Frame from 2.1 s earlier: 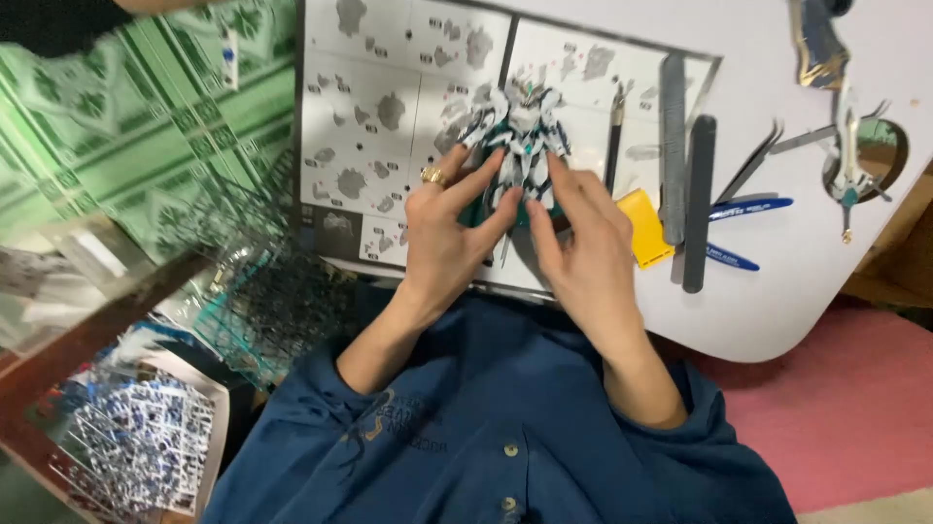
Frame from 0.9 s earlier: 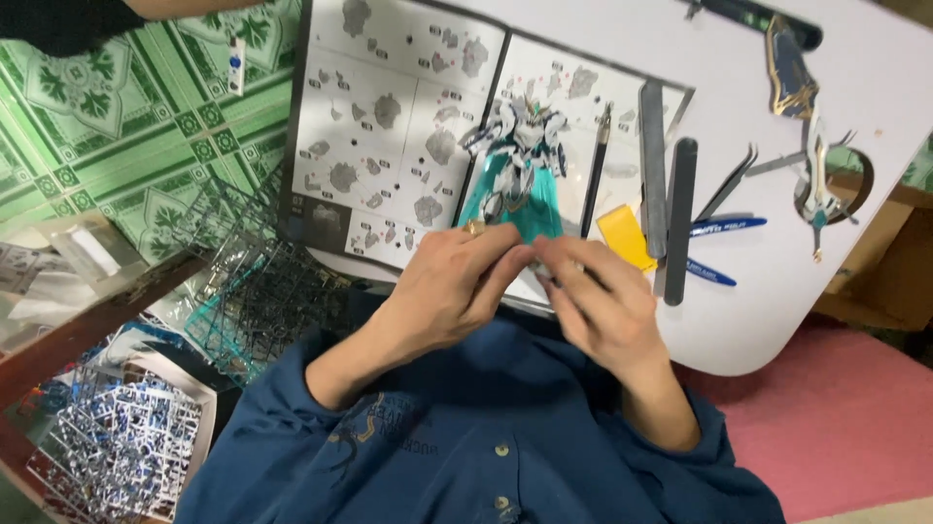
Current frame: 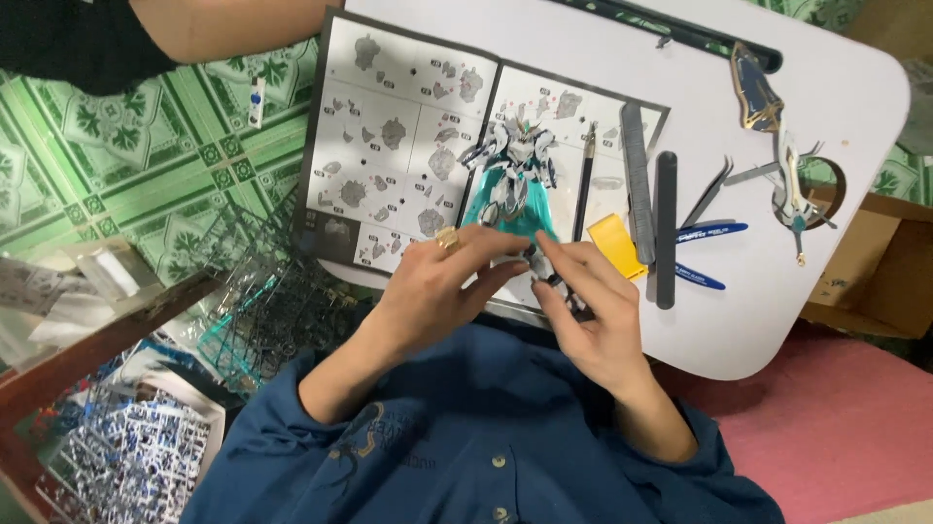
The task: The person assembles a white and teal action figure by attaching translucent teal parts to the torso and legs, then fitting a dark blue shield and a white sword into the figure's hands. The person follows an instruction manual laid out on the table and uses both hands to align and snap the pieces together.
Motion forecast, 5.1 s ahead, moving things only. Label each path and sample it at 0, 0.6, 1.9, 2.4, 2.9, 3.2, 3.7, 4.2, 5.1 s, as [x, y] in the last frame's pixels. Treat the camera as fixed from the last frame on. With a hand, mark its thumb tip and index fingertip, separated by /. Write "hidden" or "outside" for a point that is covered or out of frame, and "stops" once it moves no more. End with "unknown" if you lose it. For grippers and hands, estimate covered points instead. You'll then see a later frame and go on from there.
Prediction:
white and teal action figure: [516, 172] [525, 190] [520, 179] [513, 180] [515, 184] stops
white action figure leg: [550, 274] [538, 283] [540, 241] [536, 234] [546, 235] [541, 230] [538, 236] [532, 234] [552, 254]
left hand: [518, 262]/[527, 240] [520, 258]/[532, 244] [508, 212]/[499, 182] [506, 221]/[496, 181] [506, 225]/[501, 189] [507, 226]/[499, 191] [508, 220]/[498, 191] [507, 215]/[493, 186] [513, 244]/[515, 214]
right hand: [535, 282]/[538, 237] [528, 295]/[532, 253] [527, 231]/[543, 191] [522, 237]/[538, 191] [537, 240]/[539, 192] [527, 243]/[532, 186] [524, 244]/[531, 192] [520, 247]/[531, 195] [546, 270]/[549, 225]

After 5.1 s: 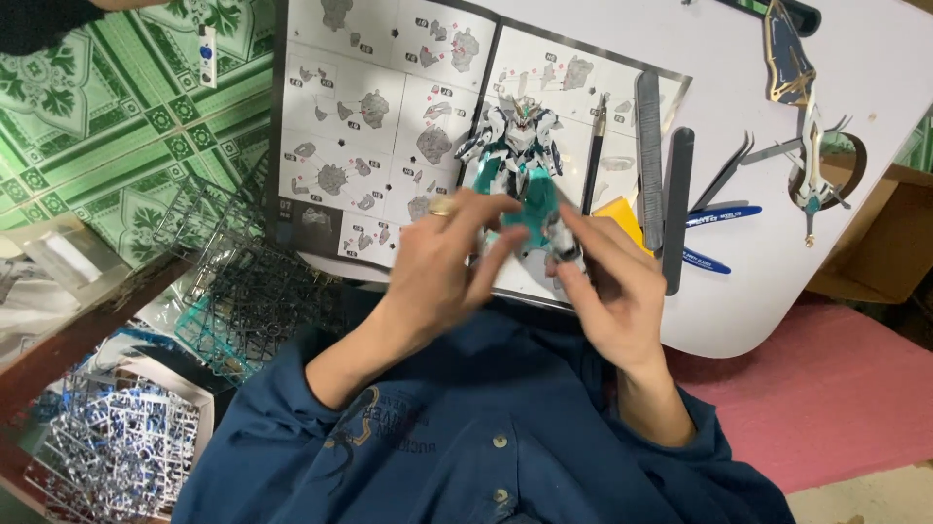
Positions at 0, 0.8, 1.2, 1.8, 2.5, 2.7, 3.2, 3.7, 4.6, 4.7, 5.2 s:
white and teal action figure: [516, 167] [507, 168] [513, 171] [519, 169] [522, 171] [524, 170] [523, 174] [527, 174] [593, 224] [597, 202] [580, 177]
white action figure leg: [564, 245] [550, 273] [549, 252] [545, 234] [560, 228] [560, 227] [553, 228] [562, 259] [696, 280] [702, 285] [617, 249]
left hand: [520, 233]/[523, 199] [539, 257]/[551, 243] [501, 224]/[473, 180] [508, 218]/[503, 174] [493, 216]/[483, 174] [495, 217]/[488, 174] [510, 227]/[506, 183] [495, 223]/[502, 184] [530, 268]/[555, 236] [545, 253]/[566, 195] [548, 245]/[553, 182]
right hand: [556, 262]/[562, 212] [548, 294]/[556, 240] [550, 238]/[550, 189] [542, 220]/[538, 183] [557, 225]/[547, 181] [555, 224]/[549, 181] [553, 233]/[550, 188] [576, 262]/[559, 222] [715, 278]/[699, 221] [719, 291]/[705, 226] [611, 272]/[629, 214]

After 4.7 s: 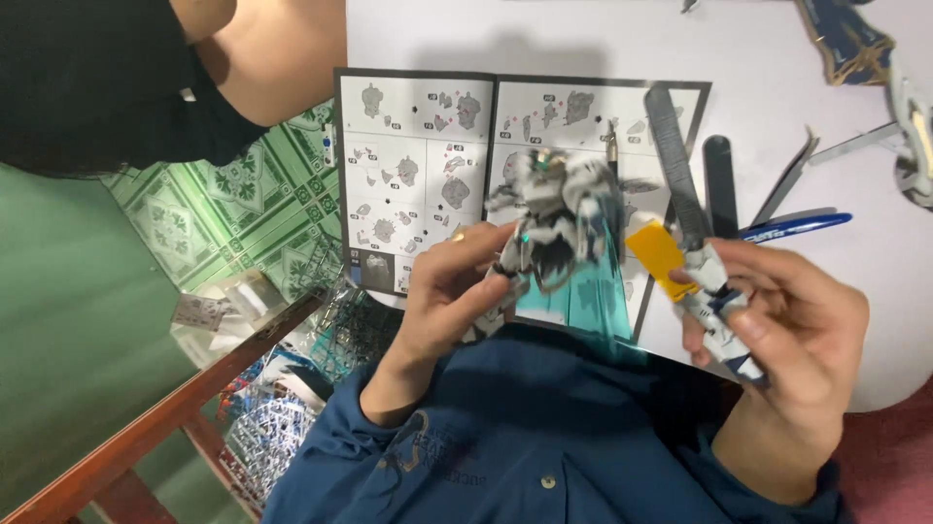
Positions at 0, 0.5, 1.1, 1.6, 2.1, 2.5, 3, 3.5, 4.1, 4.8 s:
white and teal action figure: [557, 233] [531, 212] [530, 225] [542, 220] [531, 210] [520, 205] [514, 198] [513, 203] [519, 212] [519, 213]
white action figure leg: [720, 311] [577, 278] [585, 292] [585, 277] [569, 262] [552, 259] [546, 237] [548, 239] [560, 278] [560, 278]
left hand: [506, 286]/[524, 230] [519, 278]/[508, 220] [519, 286]/[512, 236] [529, 281]/[522, 237] [521, 266]/[513, 220] [516, 256]/[508, 213] [508, 244]/[506, 207] [522, 246]/[513, 211] [529, 249]/[514, 213] [536, 247]/[507, 215]
right hand: [737, 318]/[718, 243] [570, 303]/[583, 243] [569, 300]/[576, 247] [567, 283]/[573, 228] [555, 274]/[553, 213] [538, 259]/[539, 215] [533, 241]/[532, 203] [540, 230]/[536, 215] [551, 249]/[542, 242] [547, 264]/[544, 257]

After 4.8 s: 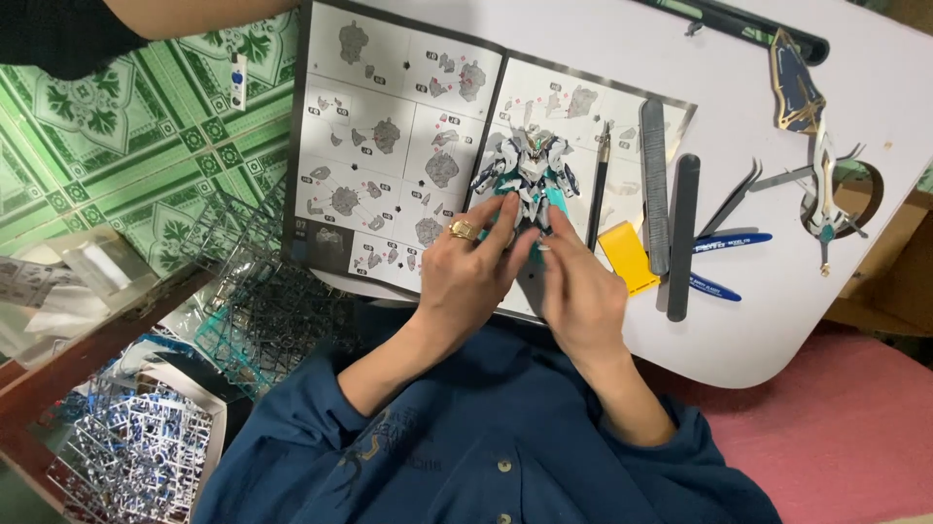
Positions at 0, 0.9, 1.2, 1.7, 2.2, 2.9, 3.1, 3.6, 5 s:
small white armor piece: hidden [585, 212] [584, 204] [568, 189] [558, 194] [560, 193] [560, 192] [554, 194] [556, 199]
left hand: [533, 229]/[516, 192] [501, 192]/[498, 161] [492, 189]/[492, 154] [489, 202]/[492, 168] [541, 238]/[536, 198] [545, 236]/[539, 196] stops
right hand: [549, 247]/[544, 240] [593, 213]/[594, 204] [585, 217]/[587, 192] [570, 195]/[566, 188] [566, 197]/[560, 193] [568, 194]/[564, 191] [566, 195]/[565, 192] [557, 199]/[555, 197] [569, 200]/[561, 192]

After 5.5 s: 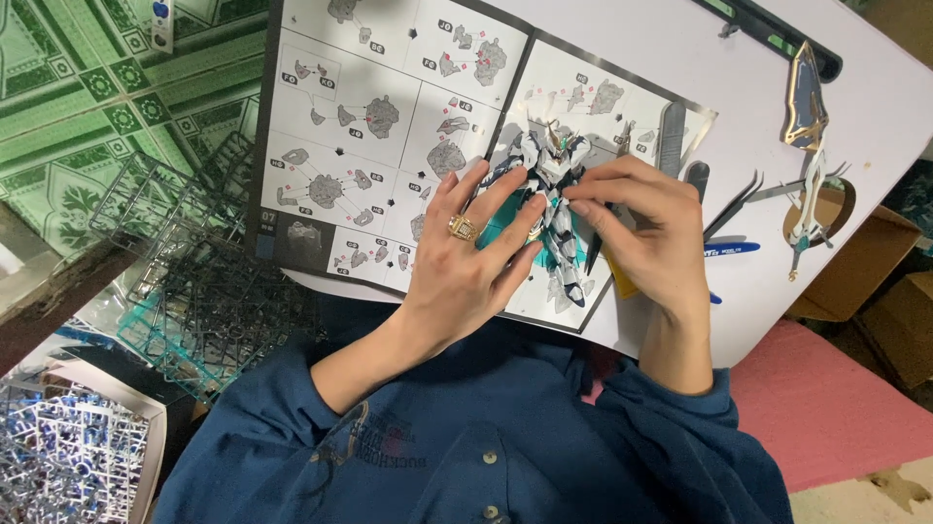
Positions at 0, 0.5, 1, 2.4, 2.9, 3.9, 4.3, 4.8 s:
white and teal action figure: [545, 189] [546, 190] [544, 190] [535, 198] [536, 199] [539, 258] [547, 254] [562, 286]
white action figure leg: [566, 263] [566, 263] [566, 263] [566, 263] [566, 263] [551, 317] [583, 292] [555, 351]
small white armor piece: [563, 196] [559, 198] [560, 188] [542, 201] hidden hidden hidden hidden
left hand: [538, 235]/[548, 196] [537, 236]/[549, 195] [538, 233]/[549, 194] [531, 206]/[526, 202] [530, 205]/[491, 144] [573, 288]/[548, 169] [562, 279]/[547, 190] [622, 337]/[604, 223]
right hand: [574, 198]/[569, 193] [567, 205]/[564, 197] [573, 193]/[566, 190] [550, 201]/[548, 198] [570, 204]/[591, 163] [556, 285]/[620, 227] [657, 283]/[636, 237] [598, 267]/[607, 256]

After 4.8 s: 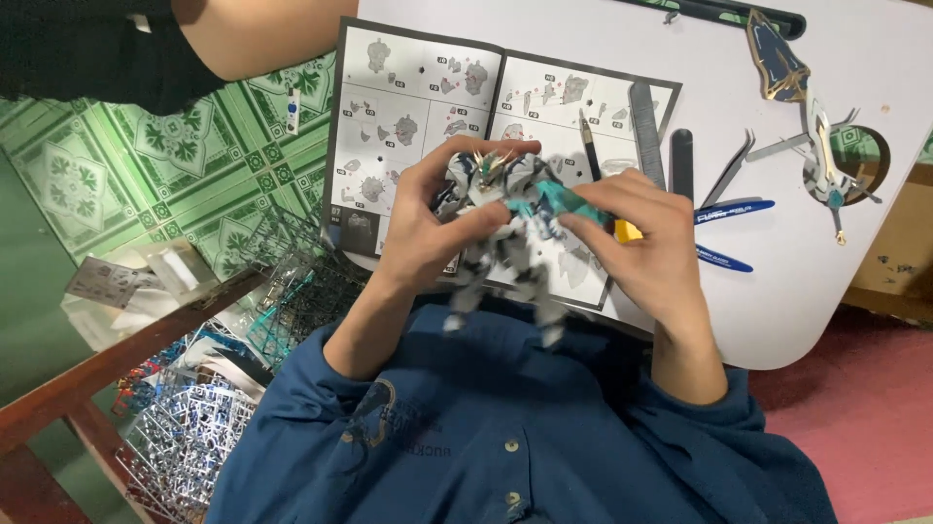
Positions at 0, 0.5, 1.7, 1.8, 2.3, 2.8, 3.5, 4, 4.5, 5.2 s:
white and teal action figure: [507, 215] [523, 214] [514, 206] [515, 206] [532, 200] [540, 200] [555, 208] [539, 202] [542, 185] [519, 169]
white action figure leg: [541, 295] [575, 292] [550, 255] [550, 255] [565, 245] [569, 246] [562, 262] [567, 253] [564, 230] [548, 204]
left hand: [519, 219]/[519, 154] [540, 208]/[532, 145] [534, 192]/[512, 144] [535, 190]/[511, 146] [538, 192]/[526, 108] [524, 279]/[489, 210] [532, 255]/[523, 223] [526, 251]/[516, 213] [530, 233]/[516, 191] [521, 214]/[497, 166]
right hand: [562, 213]/[558, 197] [539, 268]/[550, 235] [534, 272]/[552, 229] [528, 271]/[545, 227] [551, 276]/[581, 229] [551, 268]/[588, 223] [576, 217]/[580, 212] [551, 264]/[576, 221] [547, 232]/[569, 195] [536, 207]/[554, 165]

